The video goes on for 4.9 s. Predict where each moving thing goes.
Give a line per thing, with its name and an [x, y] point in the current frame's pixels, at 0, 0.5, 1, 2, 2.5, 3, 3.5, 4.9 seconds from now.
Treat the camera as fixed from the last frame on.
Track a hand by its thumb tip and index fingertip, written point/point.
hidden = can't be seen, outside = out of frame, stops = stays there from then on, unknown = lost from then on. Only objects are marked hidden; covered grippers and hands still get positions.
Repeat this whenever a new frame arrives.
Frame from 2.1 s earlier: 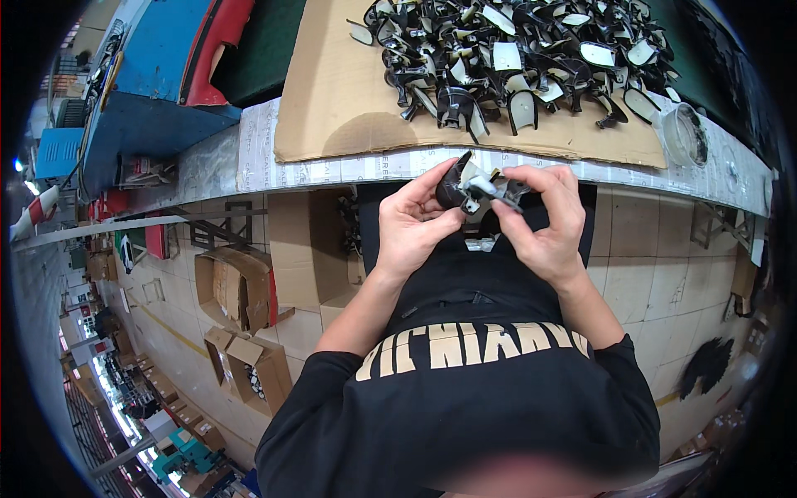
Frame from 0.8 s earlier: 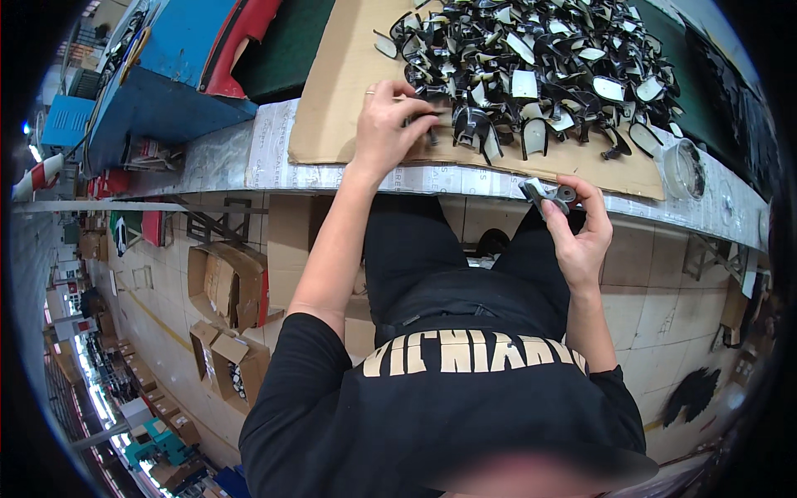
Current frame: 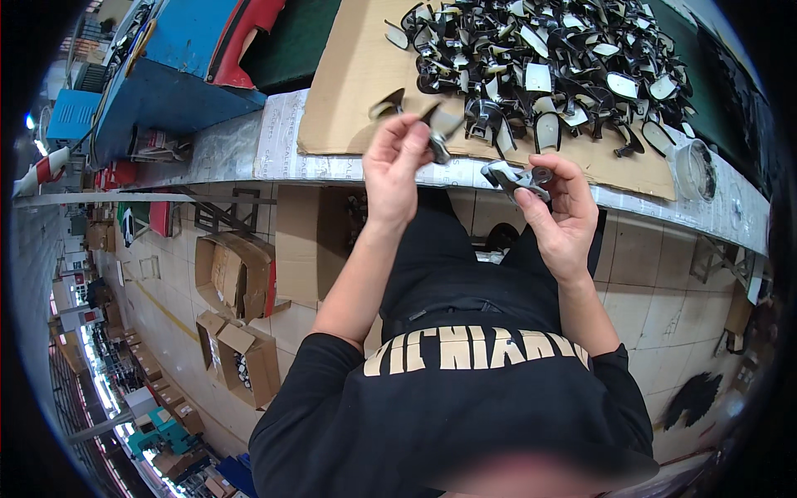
small grey metal hand tool: [514, 179] [496, 190] [502, 198] [539, 172] [535, 171] [537, 188] [501, 185] [495, 203]
black shoe heel with white inside: [438, 129] [466, 180] [480, 184] [453, 184] [343, 221] hidden hidden hidden
black shoe heel with white inside: [389, 105] [402, 97] [402, 97] [402, 97] [402, 97] [401, 103] [459, 181] [472, 191]
left hand: [416, 130]/[417, 119] [443, 184]/[449, 157] [453, 192]/[461, 167] [424, 186]/[435, 165] [324, 201]/[320, 188] [397, 100]/[393, 91] [430, 180]/[447, 159] [440, 200]/[451, 174]
right hand: [517, 194]/[532, 161] [501, 204]/[511, 175] [510, 212]/[520, 182] [538, 184]/[554, 159] [535, 182]/[549, 158] [536, 200]/[550, 175] [500, 200]/[513, 168] [498, 214]/[510, 184]

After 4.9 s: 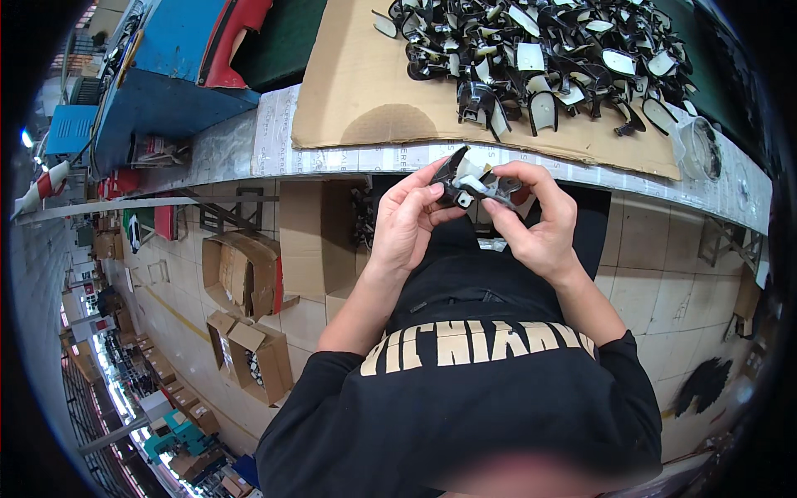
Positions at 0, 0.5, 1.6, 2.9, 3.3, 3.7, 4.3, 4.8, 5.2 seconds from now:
small grey metal hand tool: [489, 188] [521, 156] [541, 164] [515, 163] [500, 178] [537, 152] [510, 180] [512, 166] [541, 147]
black shoe heel with white inside: [473, 102] [473, 102] [446, 113] [477, 174] [468, 163] [462, 165] [465, 171] [463, 166] [429, 165]
left hand: [434, 187]/[445, 160] [421, 182]/[437, 157] [455, 113]/[450, 93] [447, 174]/[455, 156] [439, 168]/[448, 153] [431, 165]/[442, 153] [437, 167]/[451, 162] [436, 166]/[447, 157] [397, 168]/[402, 155]
right hand: [494, 200]/[503, 168] [522, 170]/[535, 141] [541, 175]/[555, 149] [515, 174]/[530, 144] [503, 187]/[517, 158] [535, 162]/[553, 136] [519, 185]/[515, 154] [516, 179]/[529, 154] [539, 156]/[552, 136]

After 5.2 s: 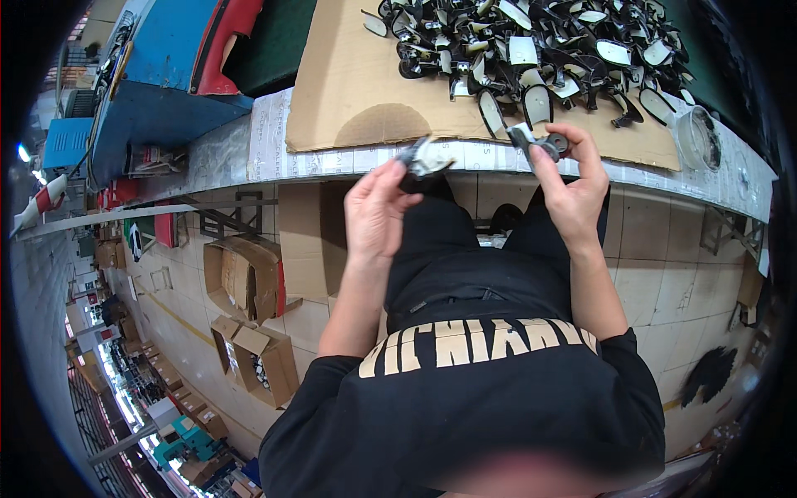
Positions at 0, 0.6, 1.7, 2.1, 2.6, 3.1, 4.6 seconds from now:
small grey metal hand tool: [537, 142] [546, 148] [544, 162] [540, 160] [528, 161] [488, 177] [492, 186]
black shoe heel with white inside: hidden hidden [430, 41] [421, 101] [429, 114] [452, 176] [448, 179]
left hand: [391, 169]/[396, 155] [408, 116]/[400, 94] [425, 59]/[437, 46] [410, 113]/[412, 98] [435, 137]/[430, 124] [462, 193]/[448, 146] [452, 211]/[447, 153]
right hand: [535, 152]/[548, 131] [548, 153]/[561, 132] [544, 168]/[556, 148] [541, 166]/[552, 144] [529, 171]/[541, 144] [493, 193]/[505, 163] [497, 197]/[506, 169]

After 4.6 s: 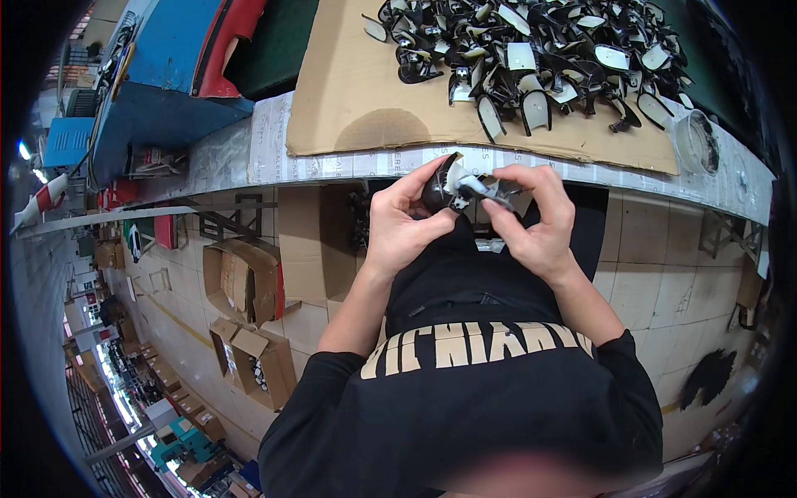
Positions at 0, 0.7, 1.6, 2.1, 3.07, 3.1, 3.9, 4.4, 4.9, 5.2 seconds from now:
small grey metal hand tool: [489, 190] [523, 156] [500, 163] [482, 178] [498, 191] [494, 195] [530, 153] [528, 175] [513, 171] [513, 176]
black shoe heel with white inside: [446, 184] [358, 223] hidden hidden hidden hidden hidden hidden hidden hidden
black shoe heel with white inside: [417, 70] [417, 70] [419, 126] [456, 168] [455, 183] [456, 183] [348, 223] hidden hidden hidden
black shoe heel with white inside: hidden hidden [415, 84] [415, 84] [415, 84] [415, 84] [415, 84] [419, 93] [418, 134] [442, 157]
left hand: [450, 215]/[446, 159] [346, 202]/[332, 162] [432, 145]/[421, 111] [468, 190]/[454, 134] [461, 213]/[455, 155] [461, 212]/[453, 155] [336, 224]/[328, 178] [415, 91]/[412, 77] [413, 139]/[405, 120] [446, 184]/[438, 161]
right hand: [495, 202]/[503, 174] [524, 168]/[536, 141] [503, 176]/[513, 146] [492, 194]/[501, 164] [505, 200]/[515, 171] [501, 204]/[509, 176] [529, 165]/[541, 139] [528, 186]/[540, 161] [515, 182]/[527, 157] [513, 188]/[524, 158]

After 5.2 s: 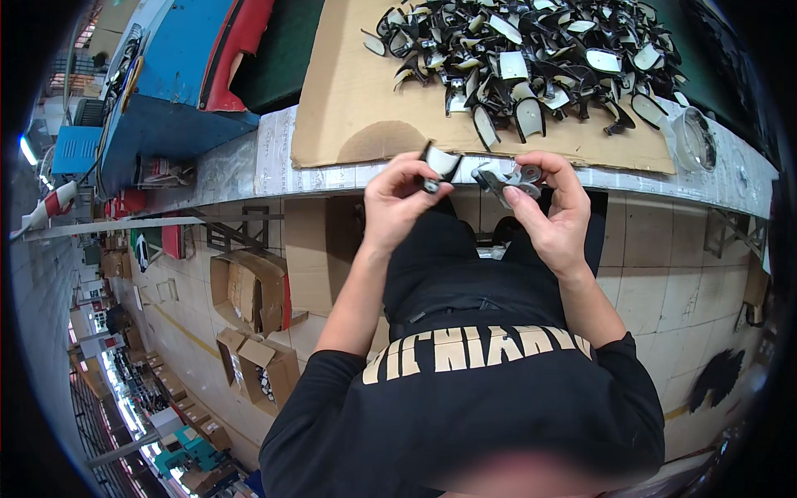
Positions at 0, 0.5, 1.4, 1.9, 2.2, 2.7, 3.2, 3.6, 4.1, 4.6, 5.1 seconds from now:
small grey metal hand tool: [507, 182] [473, 204] [491, 192] [507, 168] [515, 163] [514, 182] [505, 177] [507, 179] [508, 178] [509, 178] [482, 190]
black shoe heel with white inside: [437, 166] [452, 193] [446, 198] [422, 193] hidden hidden hidden hidden hidden hidden hidden
black shoe heel with white inside: [410, 73] [410, 73] [410, 73] [410, 73] [410, 73] [406, 56] [356, 155] [427, 168] [436, 148] [457, 162] [455, 185]
left hand: [444, 192]/[435, 169] [457, 212]/[445, 161] [449, 226]/[438, 158] [425, 220]/[403, 161] [345, 244]/[320, 198] [417, 58]/[406, 46] [358, 162]/[351, 130] [415, 189]/[414, 180] [427, 158]/[418, 144] [459, 180]/[449, 150] [458, 206]/[444, 164]
right hand: [507, 193]/[517, 164] [483, 219]/[487, 190] [494, 204]/[501, 177] [511, 181]/[521, 156] [514, 174]/[524, 148] [517, 194]/[528, 169] [507, 188]/[515, 163] [510, 184]/[514, 158] [519, 178]/[511, 158] [516, 180]/[514, 159] [490, 206]/[498, 177]

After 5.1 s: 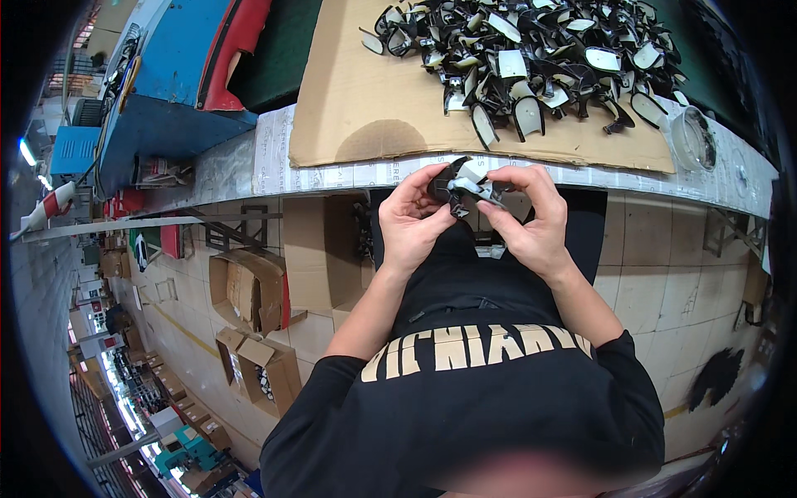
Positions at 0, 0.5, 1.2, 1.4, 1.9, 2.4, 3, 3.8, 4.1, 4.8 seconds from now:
small grey metal hand tool: [481, 189] [488, 195] [502, 183] [491, 191] [499, 169] [485, 194] [520, 164] [534, 178] [507, 176] [504, 173]
black shoe heel with white inside: [453, 184] [453, 187] [450, 187] [451, 189] [456, 191] [454, 184] [381, 197] hidden hidden hidden
black shoe heel with white inside: [456, 97] [456, 97] [456, 97] [456, 97] [456, 97] [456, 97] [456, 97] [449, 101] [412, 123] [450, 126]
left hand: [457, 205]/[443, 163] [454, 212]/[439, 166] [454, 214]/[439, 170] [453, 214]/[439, 170] [451, 219]/[444, 174] [455, 214]/[441, 168] [380, 220]/[368, 181] [443, 98]/[437, 85] [407, 125]/[390, 117] [440, 136]/[432, 114]
right hand: [488, 205]/[497, 176] [494, 211]/[502, 181] [505, 193]/[517, 167] [494, 202]/[503, 174] [503, 183]/[512, 158] [488, 206]/[497, 180] [519, 176]/[533, 151] [532, 189]/[546, 166] [509, 186]/[520, 161] [504, 181]/[514, 156]

